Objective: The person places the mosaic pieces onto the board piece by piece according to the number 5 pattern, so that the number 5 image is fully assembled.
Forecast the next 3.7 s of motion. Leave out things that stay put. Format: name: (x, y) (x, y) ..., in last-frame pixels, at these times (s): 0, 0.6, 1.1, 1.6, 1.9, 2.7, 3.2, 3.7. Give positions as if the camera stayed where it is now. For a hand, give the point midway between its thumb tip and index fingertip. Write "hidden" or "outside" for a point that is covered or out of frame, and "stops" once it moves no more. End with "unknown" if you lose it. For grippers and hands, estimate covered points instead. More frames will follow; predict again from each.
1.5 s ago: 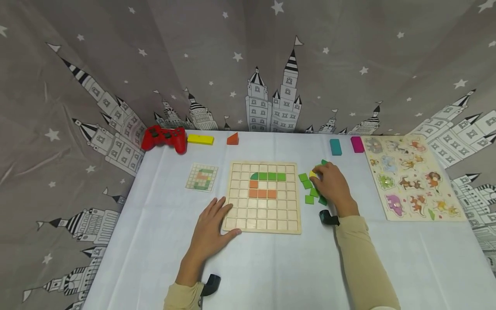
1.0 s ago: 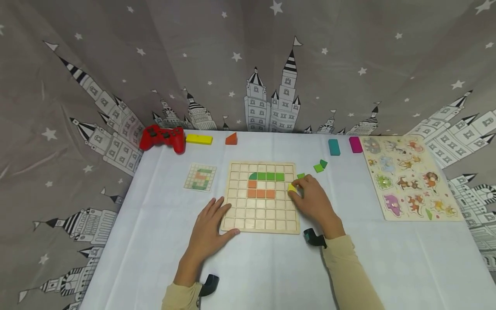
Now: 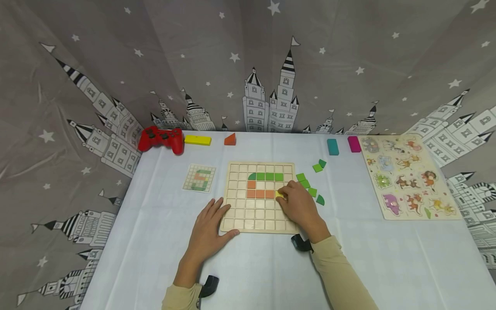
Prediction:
green square tile: (313, 192) (313, 192) (313, 192) (312, 192) (305, 192) (279, 204) stops
right hand: (269, 196) (281, 192) (305, 193) (305, 193) (297, 194) (272, 205) (282, 200) (299, 200)

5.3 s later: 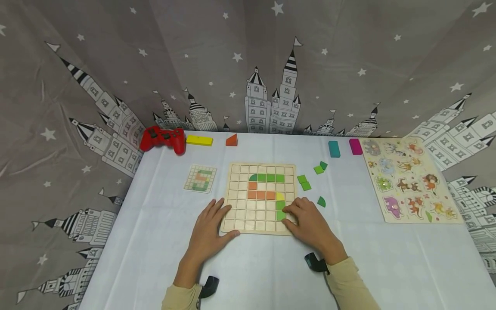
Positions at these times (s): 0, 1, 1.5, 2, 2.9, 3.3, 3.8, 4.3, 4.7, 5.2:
dark green quarter-circle tile: (322, 202) (322, 202) (322, 202) (322, 202) (321, 204) (319, 206) (314, 206) (282, 226) stops
right hand: (274, 216) (273, 211) (282, 206) (316, 202) (314, 203) (310, 207) (303, 208) (273, 227) stops

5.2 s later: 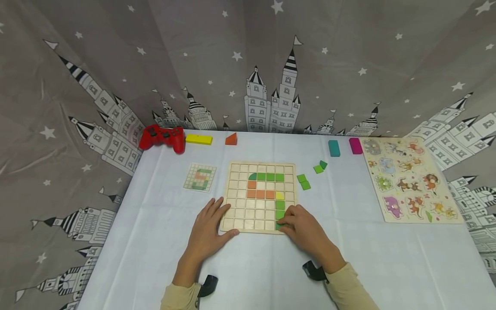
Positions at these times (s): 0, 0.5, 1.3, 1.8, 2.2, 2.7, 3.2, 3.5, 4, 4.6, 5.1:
green square tile: (305, 185) (305, 185) (305, 185) (308, 186) (298, 197) (269, 224) stops
right hand: (269, 226) (271, 220) (299, 187) (301, 187) (290, 198) (262, 225) (263, 225) (262, 225) (260, 226) (293, 186) (293, 180)

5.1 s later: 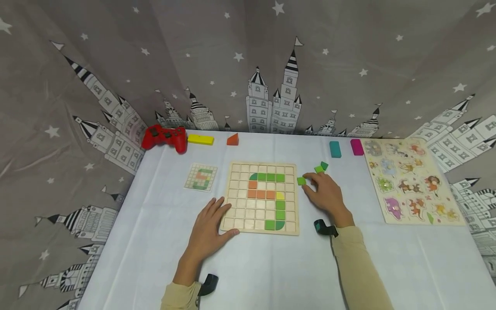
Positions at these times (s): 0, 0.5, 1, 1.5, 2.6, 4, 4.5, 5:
green square tile: (301, 181) (304, 182) (293, 190) (261, 222) stops
dark green quarter-circle tile: (324, 165) (324, 165) (324, 165) (324, 165) (324, 165) (324, 171) (325, 173) (325, 176)
right hand: (294, 181) (297, 183) (285, 192) (254, 223) (253, 225) (317, 172) (317, 174) (317, 178)

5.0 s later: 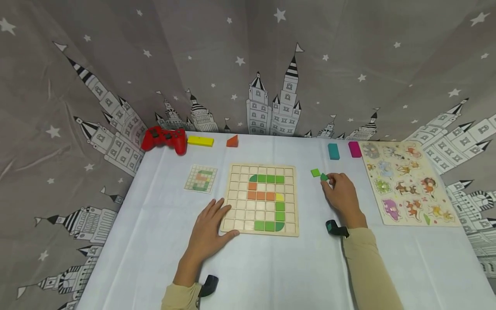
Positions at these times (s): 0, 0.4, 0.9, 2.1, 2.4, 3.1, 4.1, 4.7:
dark green quarter-circle tile: (324, 177) (300, 193) (252, 226) stops
green square tile: (315, 172) (315, 172) (315, 172) (315, 172) (315, 172) (315, 172) (291, 190) (253, 214)
right hand: (316, 179) (292, 196) (245, 226) (243, 226) (246, 222) (313, 174) (283, 192) (246, 215)

